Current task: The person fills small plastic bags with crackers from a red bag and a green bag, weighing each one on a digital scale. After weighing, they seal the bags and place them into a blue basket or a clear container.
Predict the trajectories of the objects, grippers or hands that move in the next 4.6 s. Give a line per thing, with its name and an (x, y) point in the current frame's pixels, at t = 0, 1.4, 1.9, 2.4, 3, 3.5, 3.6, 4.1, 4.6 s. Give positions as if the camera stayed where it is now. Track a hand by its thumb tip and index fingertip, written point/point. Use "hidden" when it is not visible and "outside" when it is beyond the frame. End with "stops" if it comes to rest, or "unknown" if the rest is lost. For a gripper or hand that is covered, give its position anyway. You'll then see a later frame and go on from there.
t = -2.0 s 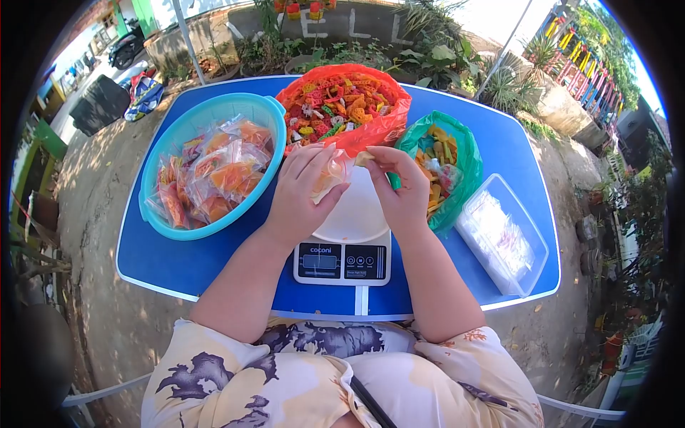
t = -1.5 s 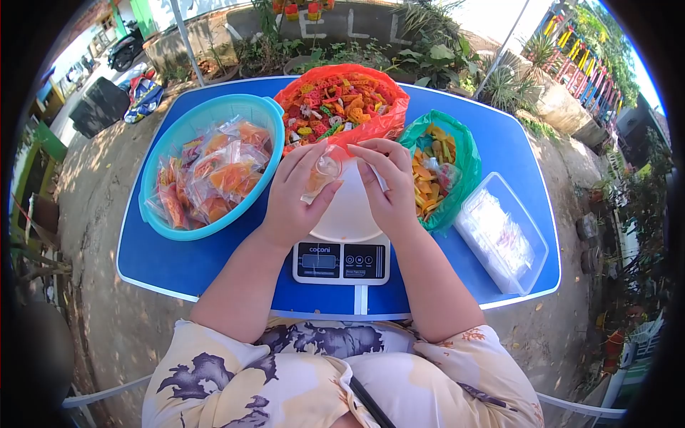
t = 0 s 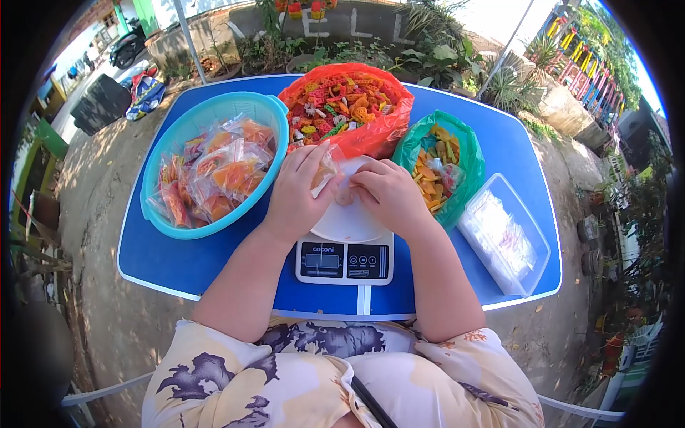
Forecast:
small clear zip bag: (324, 171) (325, 168) (327, 167) (332, 171) (326, 166) (335, 188) (335, 192) (345, 173) (361, 178)
pale round cracker: hidden (374, 186) (368, 156) (338, 167) hidden hidden hidden hidden hidden
pale orange cracker: (344, 197) (344, 197) (344, 197) (349, 196) (356, 195) (349, 168) hidden hidden hidden
left hand: (338, 179)/(327, 144) (340, 178)/(327, 140) (341, 179)/(329, 139) (347, 187)/(338, 145) (335, 172)/(329, 141) (324, 164)/(349, 154) (328, 166)/(355, 157) (345, 180)/(345, 153) (305, 148)/(315, 134)
right hand: (359, 192)/(355, 184) (356, 185)/(361, 178) (375, 161)/(375, 151) (360, 175)/(355, 165) (352, 194)/(353, 180) (365, 170)/(361, 160) (358, 179)/(351, 170) (356, 177)/(357, 164) (381, 161)/(379, 159)

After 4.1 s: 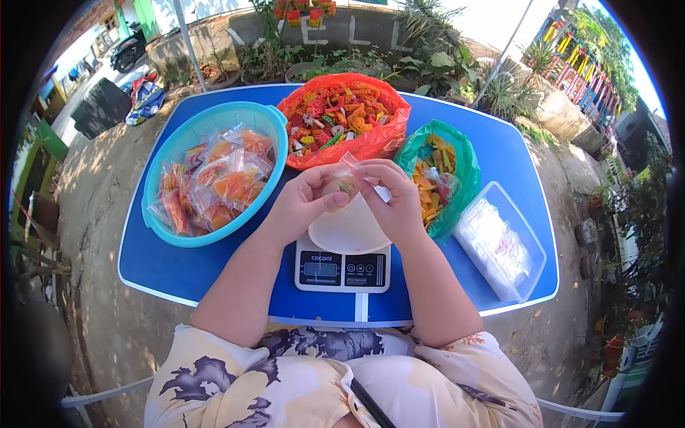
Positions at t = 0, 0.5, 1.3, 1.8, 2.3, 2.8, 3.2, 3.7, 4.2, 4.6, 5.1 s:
small clear zip bag: (342, 184) (358, 188) (345, 196) (346, 201) (344, 203) (349, 179) (351, 172) (371, 149) (338, 201) (338, 201) (340, 210)
left hand: (342, 191)/(342, 164) (304, 160)/(314, 145) (332, 183)/(331, 178) (336, 190)/(333, 188) (334, 188)/(331, 189) (343, 190)/(339, 176) (338, 189)/(335, 169) (331, 181)/(323, 158) (309, 180)/(300, 146) stops
right hand: (353, 187)/(354, 175) (377, 172)/(376, 170) (358, 181)/(358, 176) (351, 188)/(354, 186) (347, 193)/(348, 190) (376, 168)/(369, 167) (353, 182)/(352, 171) (368, 171)/(368, 160) (362, 192)/(342, 181) (363, 193)/(350, 177) (348, 210)/(329, 183)

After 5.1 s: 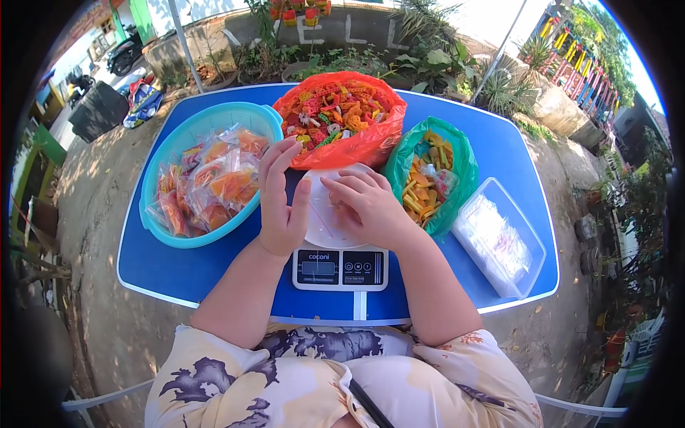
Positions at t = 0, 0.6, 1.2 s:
right hand: (345, 208)/(325, 181) (348, 197)/(351, 181) (344, 214)/(353, 194)

